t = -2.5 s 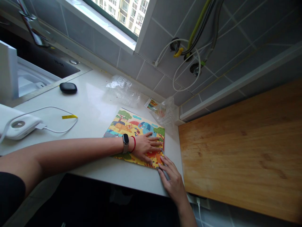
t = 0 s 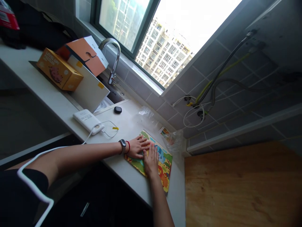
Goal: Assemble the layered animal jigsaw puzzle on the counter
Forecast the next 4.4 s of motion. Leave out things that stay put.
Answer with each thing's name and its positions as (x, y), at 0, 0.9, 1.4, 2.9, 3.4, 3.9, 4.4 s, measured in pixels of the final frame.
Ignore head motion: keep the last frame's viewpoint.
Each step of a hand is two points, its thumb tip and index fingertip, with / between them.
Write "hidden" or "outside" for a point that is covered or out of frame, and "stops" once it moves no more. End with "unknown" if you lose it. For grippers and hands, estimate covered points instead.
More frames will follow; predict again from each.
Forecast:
left hand: (144, 158)/(151, 147) (142, 159)/(151, 148) (144, 160)/(151, 149) (143, 154)/(148, 150) (141, 150)/(146, 150) (143, 141)/(144, 140) (137, 146)/(147, 133)
right hand: (144, 150)/(151, 144) (145, 152)/(149, 144) (146, 158)/(149, 149) (146, 159)/(150, 151) (147, 158)/(149, 151) (167, 152)/(164, 149) (167, 154)/(166, 150)

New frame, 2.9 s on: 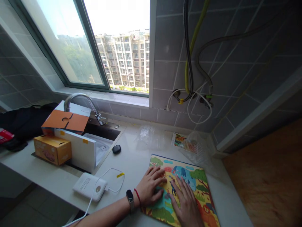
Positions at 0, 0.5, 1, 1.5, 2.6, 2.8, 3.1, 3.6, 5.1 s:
jigsaw pieces with light green tree and sky: (157, 162) (157, 162) (157, 162) (157, 162) (157, 161) (157, 161) (157, 161) (158, 162) (164, 164)
jigsaw pieces with dark green tree: (199, 175) (199, 175) (199, 175) (199, 175) (204, 172) (205, 172) (206, 172) (205, 171) (206, 174)
left hand: (162, 193)/(167, 182) (158, 188)/(164, 183) (155, 173)/(157, 169) (152, 181)/(158, 157) (149, 176)/(157, 157) (150, 175)/(157, 155) (154, 164)/(156, 153) (159, 163)/(156, 153) (164, 168)/(162, 160)
right hand: (171, 194)/(170, 180) (170, 192)/(170, 180) (191, 174)/(186, 169) (194, 171)/(191, 165) (200, 170)/(197, 163) (201, 169)/(199, 163) (202, 168)/(199, 163) (201, 167)/(199, 162) (208, 168)/(204, 164)

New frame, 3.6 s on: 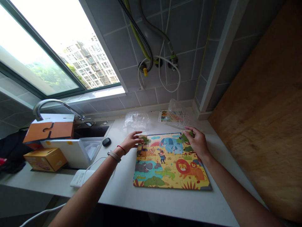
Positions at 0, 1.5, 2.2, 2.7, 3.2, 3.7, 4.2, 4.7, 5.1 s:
jigsaw pieces with light green tree and sky: (145, 140) (151, 140) (152, 140) (152, 139) (150, 136) (154, 142) (156, 141) (157, 141) (156, 138)
jigsaw pieces with dark green tree: (189, 133) (188, 135) (182, 137) (179, 141) (178, 142) (178, 142) (176, 141) (174, 142) (177, 138)
left hand: (145, 140)/(142, 133) (151, 143)/(150, 138) (152, 149)/(154, 135) (151, 148)/(153, 135) (154, 139)/(151, 133) (157, 147)/(156, 137) (157, 151)/(160, 135) (158, 151)/(159, 136) (161, 142)/(151, 140)
right hand: (184, 131)/(184, 128) (189, 128)/(187, 127) (179, 135)/(178, 129) (177, 139)/(176, 130) (175, 142)/(172, 134) (175, 140)/(172, 135) (177, 136)/(177, 131) (174, 141)/(174, 130) (176, 136)/(177, 129)

